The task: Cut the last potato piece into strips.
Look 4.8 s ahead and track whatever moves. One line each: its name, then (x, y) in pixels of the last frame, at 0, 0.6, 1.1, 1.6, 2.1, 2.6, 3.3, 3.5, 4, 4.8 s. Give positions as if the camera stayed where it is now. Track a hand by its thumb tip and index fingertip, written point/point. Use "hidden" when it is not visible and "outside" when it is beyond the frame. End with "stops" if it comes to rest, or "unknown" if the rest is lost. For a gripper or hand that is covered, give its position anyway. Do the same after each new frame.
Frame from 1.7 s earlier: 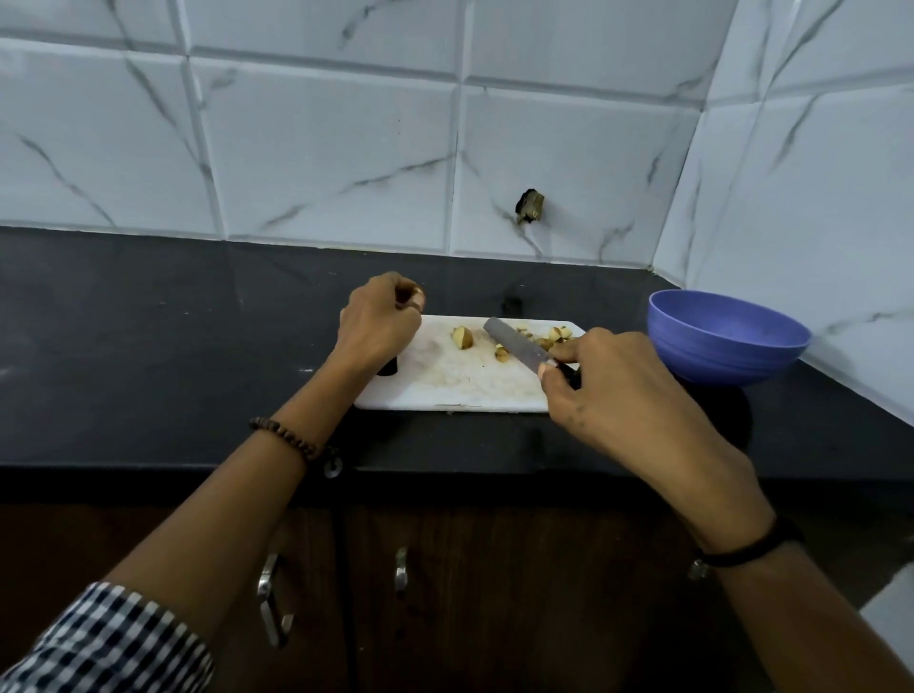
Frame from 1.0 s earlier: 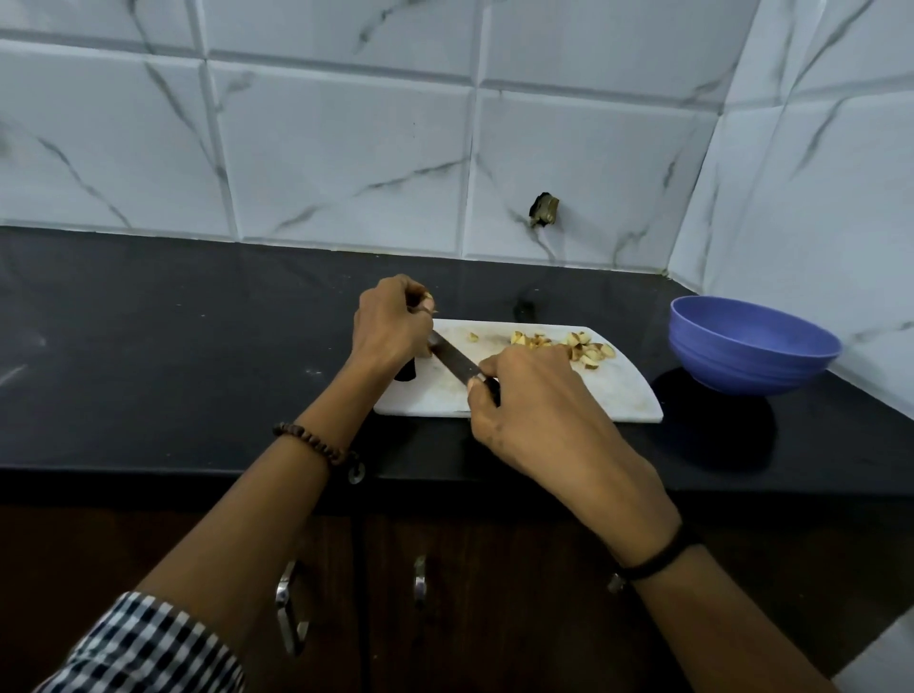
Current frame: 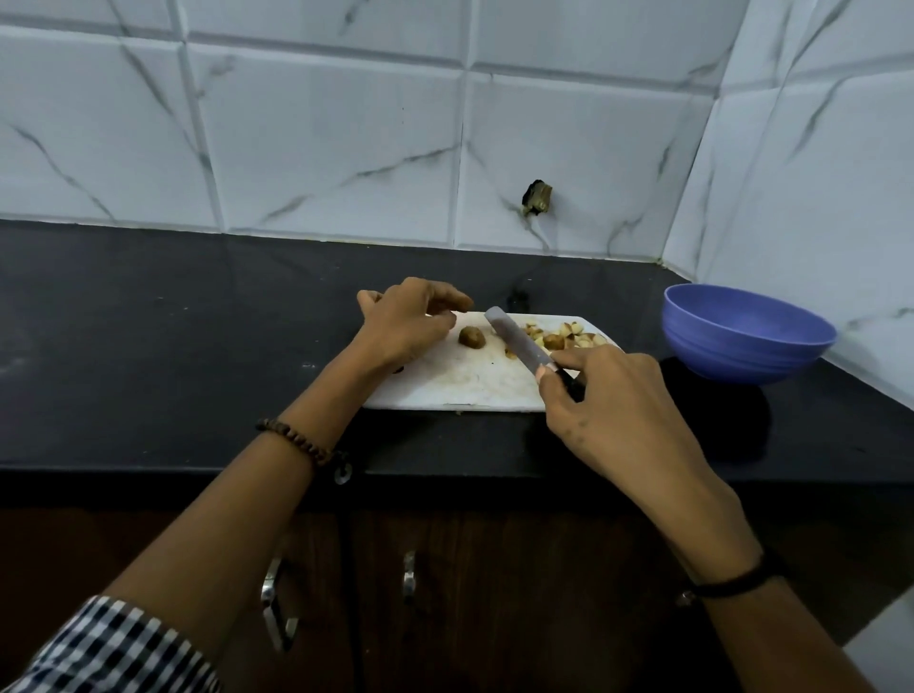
black-handled knife: (533, 356) (508, 348) (489, 343) (519, 376) (536, 361) (511, 359) (516, 357) (531, 355) (510, 354) (521, 380)
brown-skinned potato piece: (471, 337) (474, 338) (472, 340) (470, 336) (464, 324) (449, 325) (463, 315) (470, 336) stops
left hand: (455, 310)/(475, 302) (472, 316)/(473, 329) (468, 315)/(470, 326) (474, 320)/(472, 310) (465, 317)/(459, 313) (436, 311)/(446, 308) (472, 307)/(471, 306) (477, 322)/(475, 323) (468, 321)/(467, 321) (467, 319)/(470, 323)
right hand: (540, 356)/(543, 347) (514, 349)/(517, 357) (497, 363)/(496, 346) (523, 407)/(529, 388) (542, 360)/(549, 353) (512, 357)/(520, 347) (519, 356)/(525, 357) (534, 357)/(537, 351) (513, 355)/(517, 357) (527, 395)/(538, 385)

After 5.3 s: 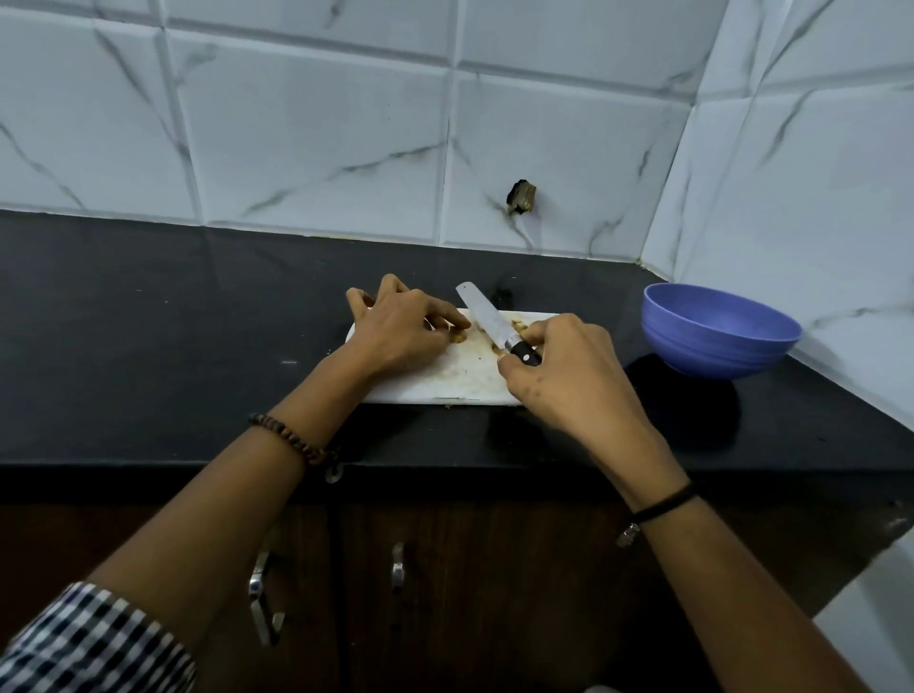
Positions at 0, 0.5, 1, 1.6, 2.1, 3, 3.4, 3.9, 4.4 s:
black-handled knife: (504, 334) (485, 301) (466, 290) (446, 299) (459, 303) (467, 303) (484, 328) (480, 336) (483, 353)
right hand: (505, 355)/(515, 354) (477, 333)/(483, 312) (466, 337)/(473, 301) (460, 335)/(462, 293) (475, 335)/(476, 307) (476, 334)/(480, 323) (493, 332)/(492, 333) (488, 344)/(500, 343) (486, 375)/(490, 363)

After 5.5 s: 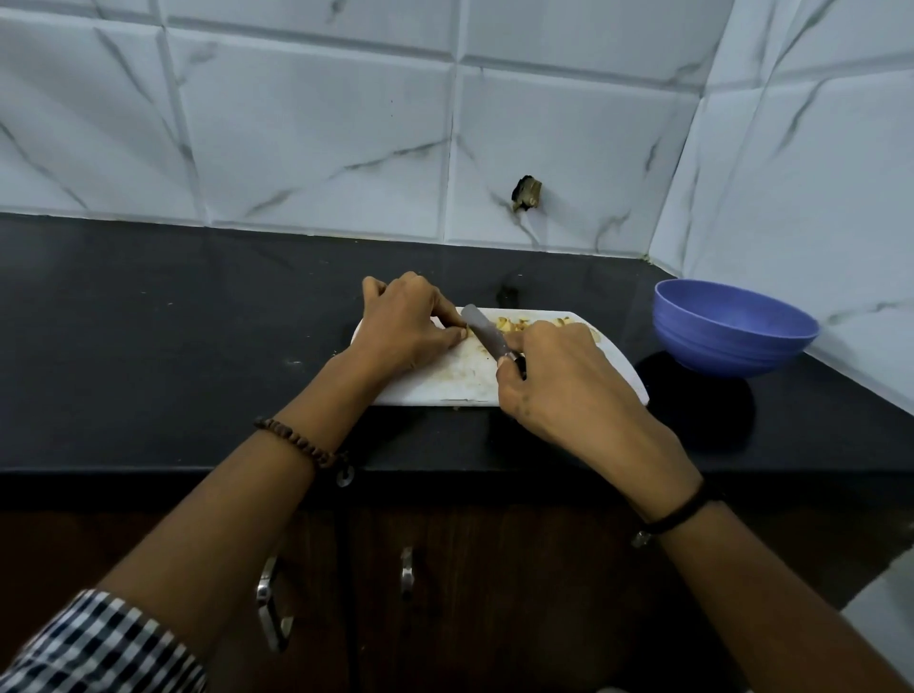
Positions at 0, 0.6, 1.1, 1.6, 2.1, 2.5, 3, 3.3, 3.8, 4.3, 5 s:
black-handled knife: (501, 349) (501, 367) (534, 348) (530, 359) (512, 348) (490, 343) (465, 342) (490, 361) (543, 333) (518, 337) (510, 367)
left hand: (463, 319)/(467, 320) (465, 317)/(463, 321) (428, 300)/(460, 298) (447, 297)/(427, 310) (442, 307)/(448, 303) (450, 314)/(448, 311) (446, 312)/(443, 314) (444, 313)/(441, 312) (468, 314)/(458, 309) (468, 320)/(462, 306) (458, 318)/(460, 312)
right hand: (507, 355)/(511, 355) (499, 398)/(504, 376) (536, 351)/(533, 333) (536, 363)/(517, 308) (518, 352)/(511, 340) (497, 348)/(491, 333) (473, 356)/(476, 355) (497, 378)/(495, 363) (551, 336)/(541, 310) (525, 341)/(514, 312) (512, 383)/(511, 364)

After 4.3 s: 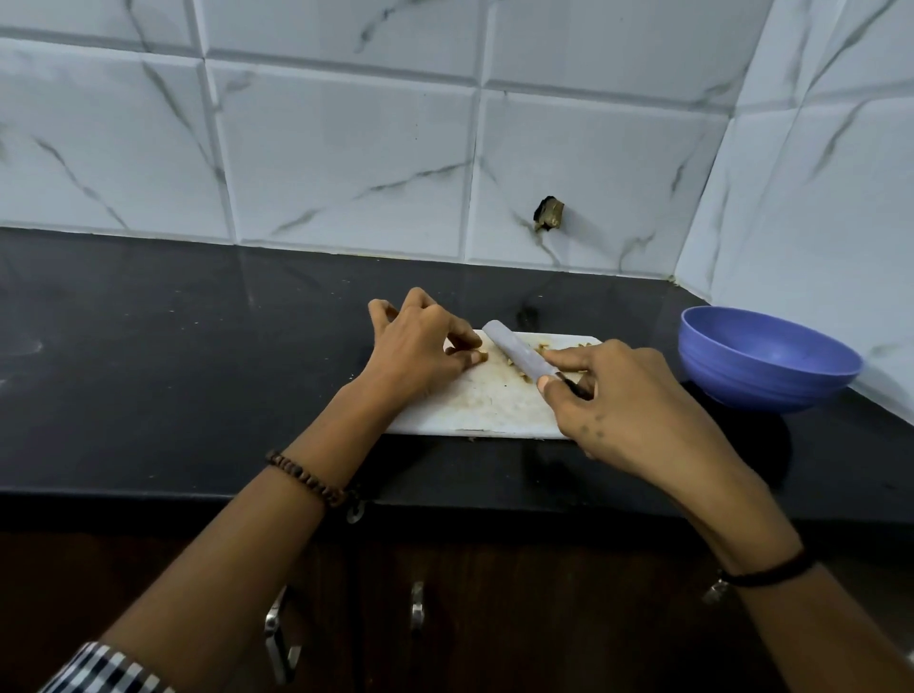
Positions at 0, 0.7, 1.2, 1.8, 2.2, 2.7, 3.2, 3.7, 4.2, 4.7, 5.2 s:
black-handled knife: (537, 367) (528, 398) (517, 378) (524, 397) (547, 378) (546, 384) (546, 378) (514, 380) (491, 382) (552, 387) (507, 376)
left hand: (486, 346)/(481, 331) (475, 343)/(478, 337) (475, 342)/(476, 341) (470, 343)/(473, 343) (436, 319)/(464, 320) (468, 340)/(451, 340) (475, 346)/(480, 339) (466, 345)/(462, 345) (465, 344)/(460, 341) (450, 333)/(461, 333) (467, 344)/(465, 347)
right hand: (544, 373)/(533, 341) (529, 415)/(529, 394) (521, 379)/(520, 370) (527, 406)/(524, 384) (556, 380)/(548, 362) (556, 384)/(547, 359) (549, 380)/(544, 348) (521, 382)/(515, 368) (500, 393)/(502, 381) (553, 389)/(546, 347) (516, 380)/(507, 377)

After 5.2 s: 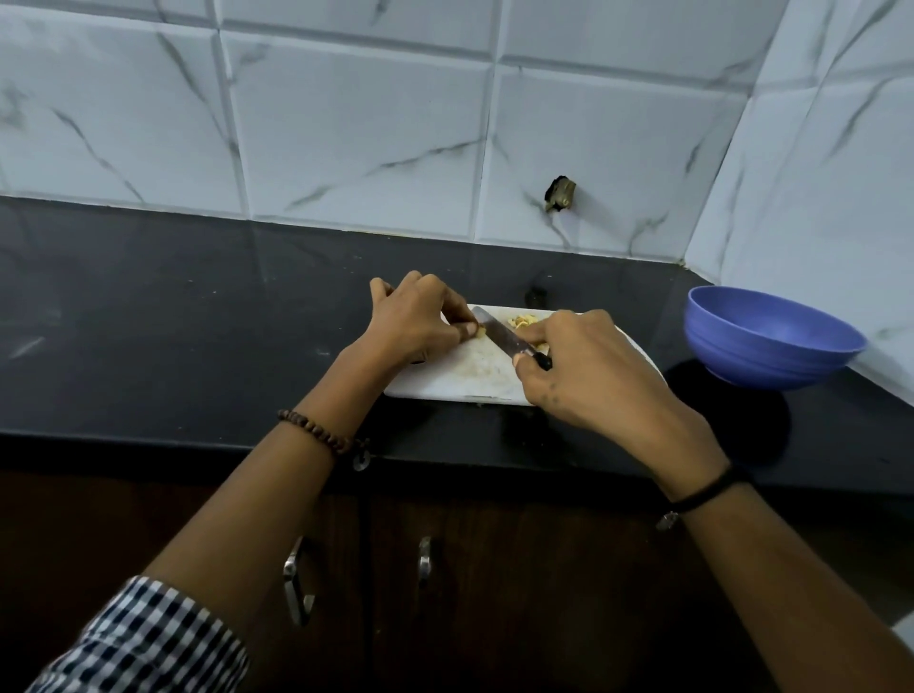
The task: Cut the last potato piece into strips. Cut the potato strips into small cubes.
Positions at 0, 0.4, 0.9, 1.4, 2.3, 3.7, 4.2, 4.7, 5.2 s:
black-handled knife: (516, 346) (531, 340) (512, 335) (532, 338) (514, 341) (517, 357) (555, 357) (548, 352) (548, 351)
left hand: (476, 317)/(475, 321) (467, 311)/(480, 310) (477, 320)/(477, 321) (488, 317)/(490, 317) (481, 315)/(481, 320) (442, 277)/(449, 281) (443, 292)/(408, 309) (468, 307)/(454, 311) (487, 311)/(462, 311)
right hand: (524, 349)/(515, 347) (538, 346)/(533, 332) (524, 342)/(519, 353) (538, 345)/(525, 327) (524, 347)/(537, 355) (530, 364)/(521, 354) (563, 362)/(562, 336) (553, 357)/(550, 324) (551, 357)/(550, 317)

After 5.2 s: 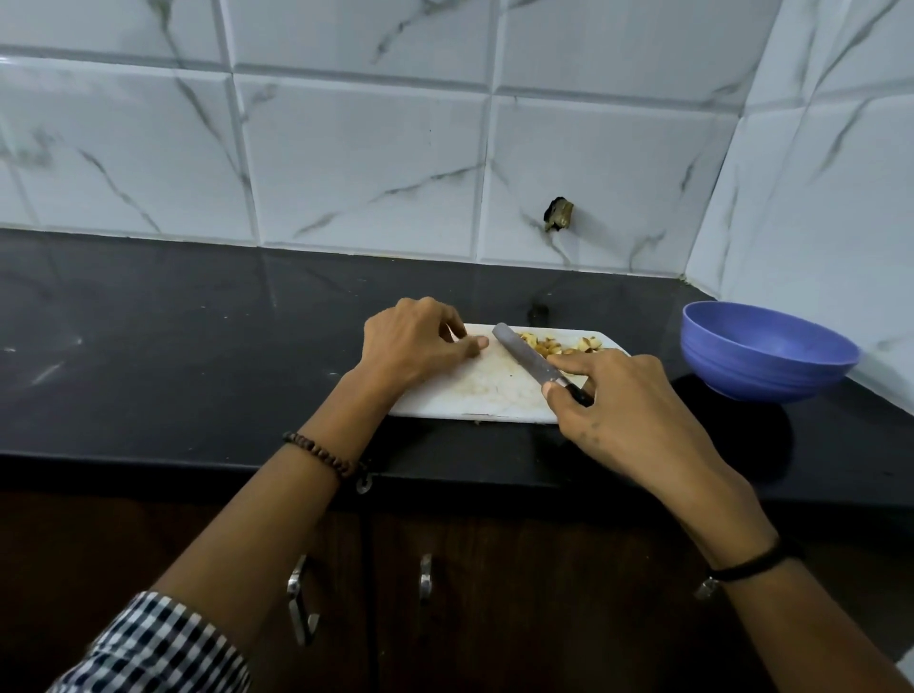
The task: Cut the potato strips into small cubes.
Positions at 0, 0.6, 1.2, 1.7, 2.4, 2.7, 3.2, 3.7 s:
black-handled knife: (543, 369) (524, 359) (498, 357) (551, 388) (519, 375) (507, 379) (543, 356) (514, 353)
brown-skinned potato piece: hidden (481, 345) (474, 345) (477, 344) (470, 348) (449, 355) (484, 342) (479, 343)
left hand: (485, 331)/(461, 331) (484, 339)/(476, 335) (478, 335)/(472, 332) (480, 336)/(474, 332) (461, 303)/(450, 305) (460, 297)/(450, 302) (486, 328)/(482, 336) (476, 326)/(473, 330)
right hand: (545, 374)/(544, 336) (529, 361)/(523, 338) (509, 362)/(515, 367) (555, 390)/(547, 365) (525, 378)/(521, 354) (512, 378)/(505, 351) (550, 361)/(542, 334) (524, 357)/(516, 358)

